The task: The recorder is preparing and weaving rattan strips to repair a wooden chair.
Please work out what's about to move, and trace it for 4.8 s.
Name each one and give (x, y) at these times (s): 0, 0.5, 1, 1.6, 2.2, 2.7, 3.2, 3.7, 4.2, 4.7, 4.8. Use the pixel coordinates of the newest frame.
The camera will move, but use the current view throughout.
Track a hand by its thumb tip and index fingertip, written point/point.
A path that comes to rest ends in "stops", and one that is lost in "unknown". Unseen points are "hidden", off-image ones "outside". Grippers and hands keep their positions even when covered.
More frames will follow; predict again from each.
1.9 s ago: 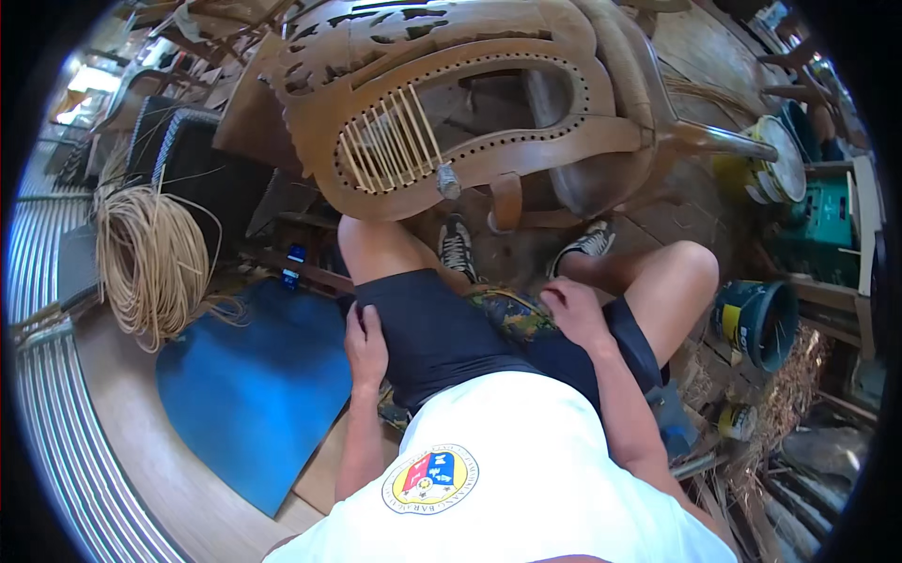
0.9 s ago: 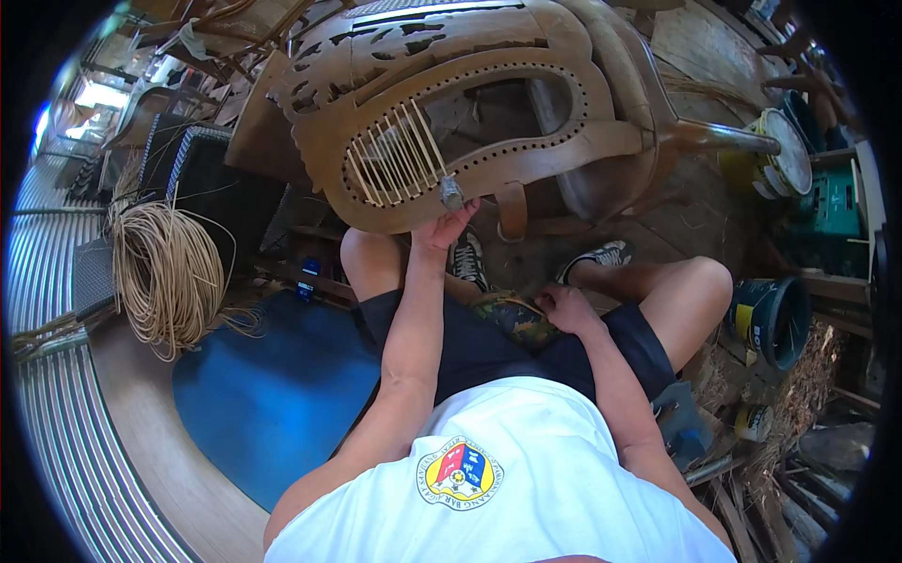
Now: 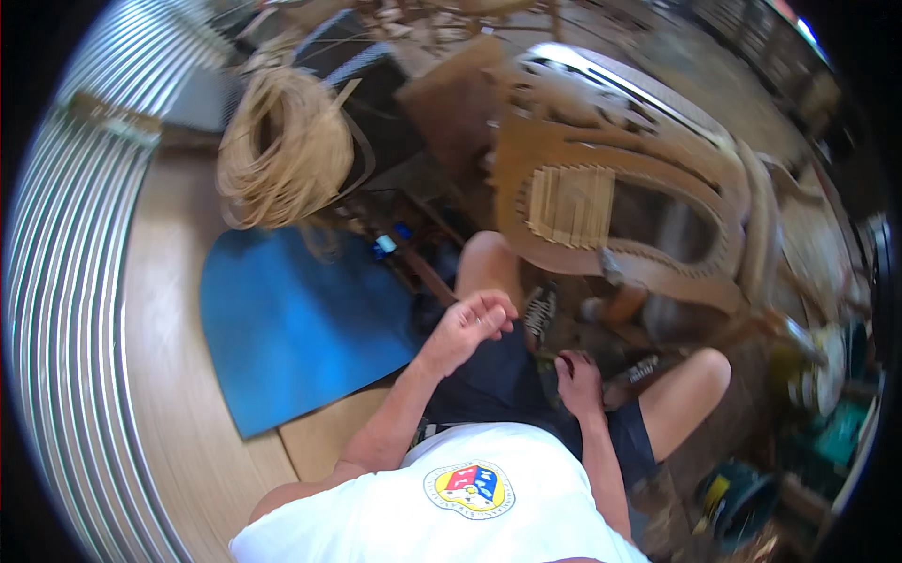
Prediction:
left hand: (495, 312)/(503, 302) (256, 223)/(250, 218) (535, 336)/(541, 323) (565, 344)/(567, 330) (567, 331)/(561, 325) (567, 328)/(565, 318) (550, 330)/(544, 322) (523, 335)/(513, 327) (529, 340)/(518, 335) stops
right hand: (564, 361)/(565, 355) (585, 364)/(586, 359) (636, 423)/(627, 413) (566, 541)/(567, 542) outside outside (722, 539)/(721, 535) (754, 492)/(748, 494) (732, 503)/(726, 510) (727, 506)/(722, 510) (726, 508)/(720, 511)

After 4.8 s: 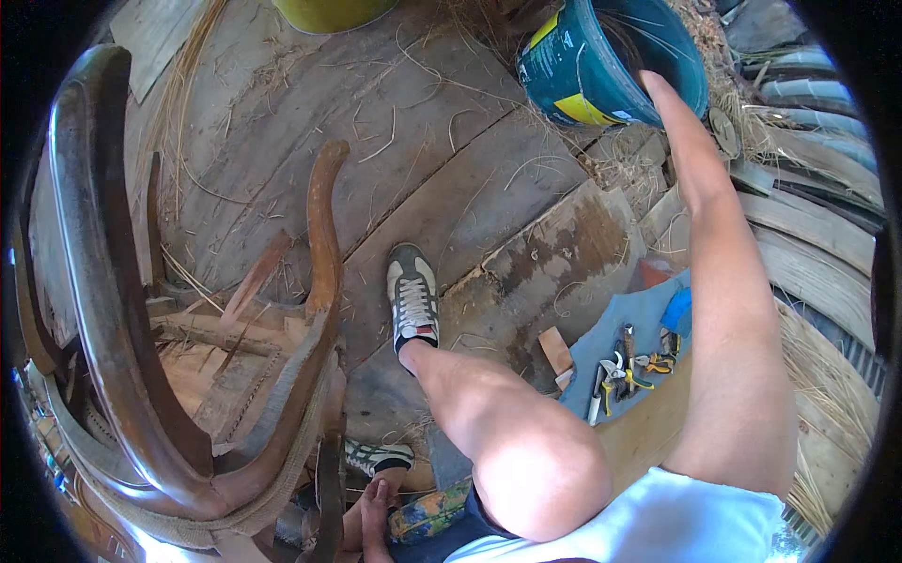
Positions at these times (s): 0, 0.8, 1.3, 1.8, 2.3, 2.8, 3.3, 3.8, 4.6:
bundle of rattan strips: (627, 42) (727, 67) (653, 152) (611, 221) (738, 463) outside hidden hidden hidden
left hand: (382, 482)/(386, 482) (370, 473)/(362, 465) (371, 470)/(358, 457) (362, 489)/(349, 480) (543, 490)/(399, 462) outside unknown
right hand: (612, 62)/(615, 68) (771, 57)/(765, 60) (596, 220)/(589, 222) (526, 316)/(521, 312) (516, 461)/(492, 438) (712, 187)/(585, 161) (711, 7)/outside unknown

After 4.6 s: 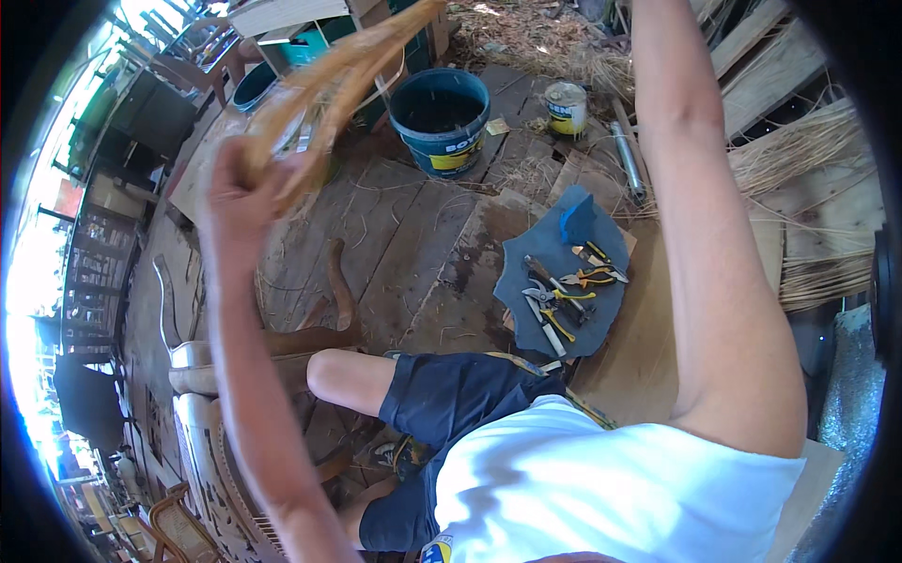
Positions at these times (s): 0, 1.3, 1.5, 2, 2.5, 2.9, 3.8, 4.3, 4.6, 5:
bundle of rattan strips: (359, 56) (521, 220) (522, 217) (525, 218) (526, 219) (519, 226) (512, 246) (508, 254) (497, 226) (517, 184)
left hand: (295, 163)/(271, 150) (427, 280)/(425, 270) (409, 273)/(403, 265) (456, 286)/(458, 283) (438, 275)/(442, 272) (432, 278)/(428, 273) (363, 287)/(360, 281) (362, 295)/(349, 286) (363, 291)/(350, 282) (390, 245)/(386, 238)
right hand: outside (460, 266)/(454, 271) (471, 257)/(461, 263) (482, 253)/(474, 266) (488, 267)/(481, 273) (513, 242)/(486, 260) (478, 277)/(477, 265) (475, 282)/(475, 267) (463, 239)/(463, 236) (481, 203)/(479, 198)

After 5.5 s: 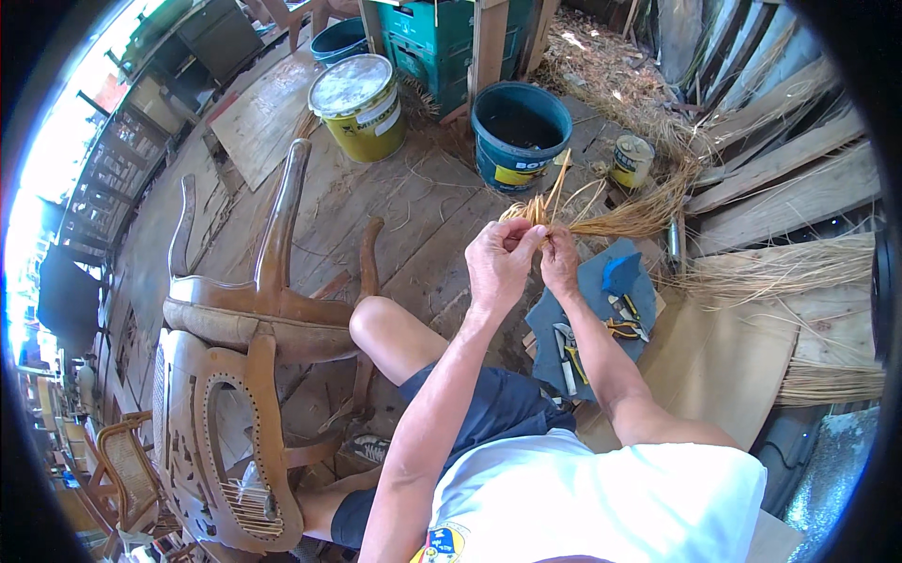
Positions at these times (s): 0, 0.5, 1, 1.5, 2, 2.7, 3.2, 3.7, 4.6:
bundle of rattan strips: (585, 225) (579, 231) (570, 232) (572, 234) (573, 226) (589, 242) (566, 195) (557, 186) (545, 198)
single rattan strip: hidden hidden hidden hidden hidden hidden (345, 238) (349, 348) (363, 292)
left hand: (536, 230)/(527, 227) (532, 246)/(526, 241) (511, 247)/(507, 244) (519, 243)/(512, 238) (514, 263)/(513, 270) (524, 256)/(519, 270) (112, 400)/(109, 397) unknown
right hand: (545, 241)/(544, 229) (543, 245)/(541, 233) (542, 244)/(540, 241) (540, 256)/(539, 247) (528, 252)/(532, 240) (556, 248)/(529, 247) (531, 168)/(523, 164) (537, 149)/(505, 146) (518, 163)/(510, 158)

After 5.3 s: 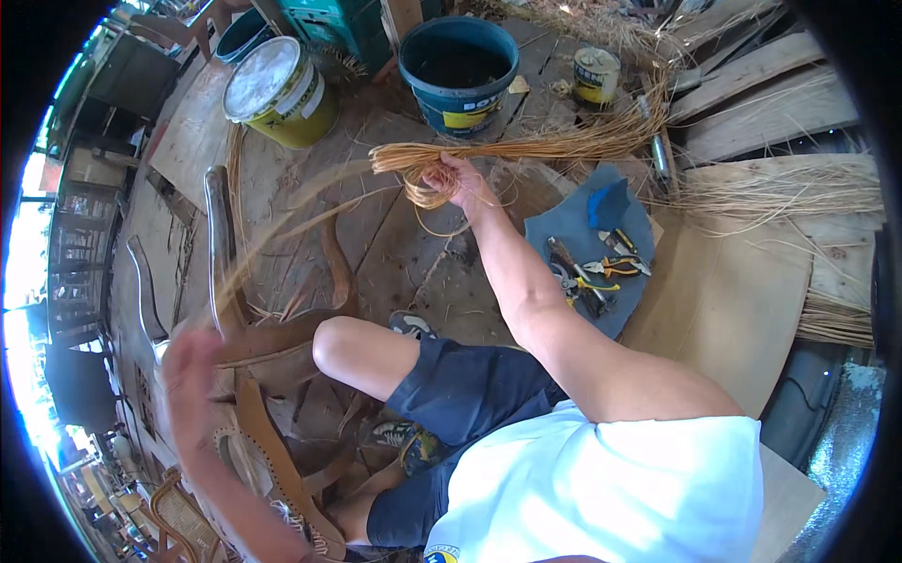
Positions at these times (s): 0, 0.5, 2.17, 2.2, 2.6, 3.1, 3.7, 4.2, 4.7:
bundle of rattan strips: (493, 149) (514, 166) (556, 141) (555, 146) (537, 185) stops
single rattan strip: (275, 228) hidden hidden hidden hidden (317, 487) (246, 518) (323, 409) (431, 271)
left hand: (200, 345)/(202, 344) (101, 485)/(96, 478) (179, 513)/(176, 500) (178, 524)/(175, 511) (217, 524)/(220, 507) (350, 518)/(351, 511) outside (135, 454)/(118, 439) (436, 307)/(441, 298)
right hand: (446, 152)/(437, 154) (450, 201)/(446, 203) (528, 143)/(526, 146) (517, 162)/(522, 161) (422, 160)/(424, 156) (352, 473)/(316, 477) (289, 159)/(283, 149) (456, 193)/(455, 194) (428, 235)/(432, 228)

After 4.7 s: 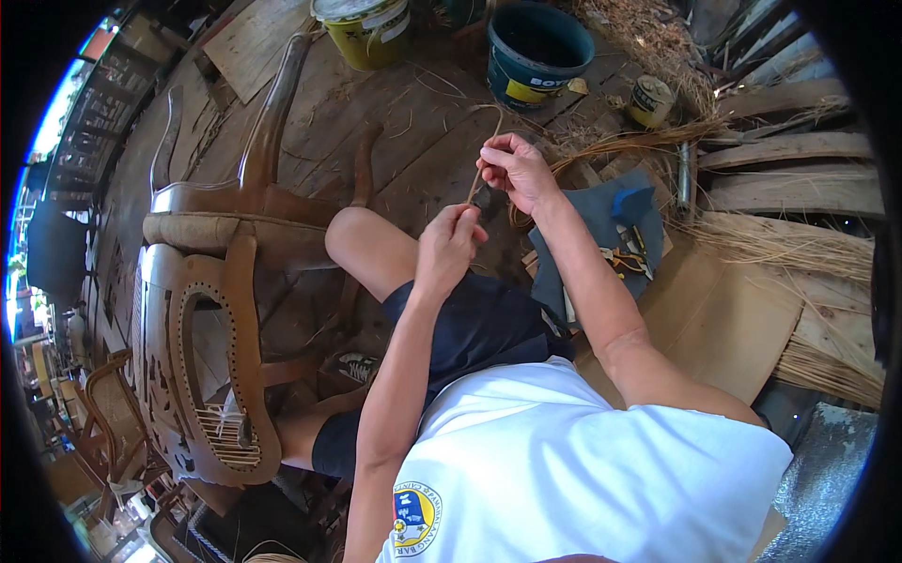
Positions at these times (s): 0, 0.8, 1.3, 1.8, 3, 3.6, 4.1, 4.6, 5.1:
single rattan strip: (476, 183) (435, 212) (468, 230) (477, 179) (434, 167) (461, 162) (457, 164) (471, 189) (472, 200)
yellow and dark handled nippers: hidden hidden (589, 262) (589, 262) hidden (602, 258) (521, 206) (535, 208) (602, 272)
left hand: (473, 213)/(475, 212) (354, 303)/(359, 307) (343, 354)/(346, 356) (417, 284)/(417, 288) (450, 179)/(460, 182) (465, 186)/(466, 186) (461, 185)/(470, 187) (468, 190)/(475, 195) (426, 171)/(423, 168)
right hand: (484, 151)/(489, 149) (532, 110)/(540, 110) (676, 54)/(665, 42) (606, 87)/(602, 63) (580, 272)/(590, 236) (598, 293)/(603, 255) (515, 225)/(513, 199) (524, 224)/(528, 211) (595, 282)/(621, 270)

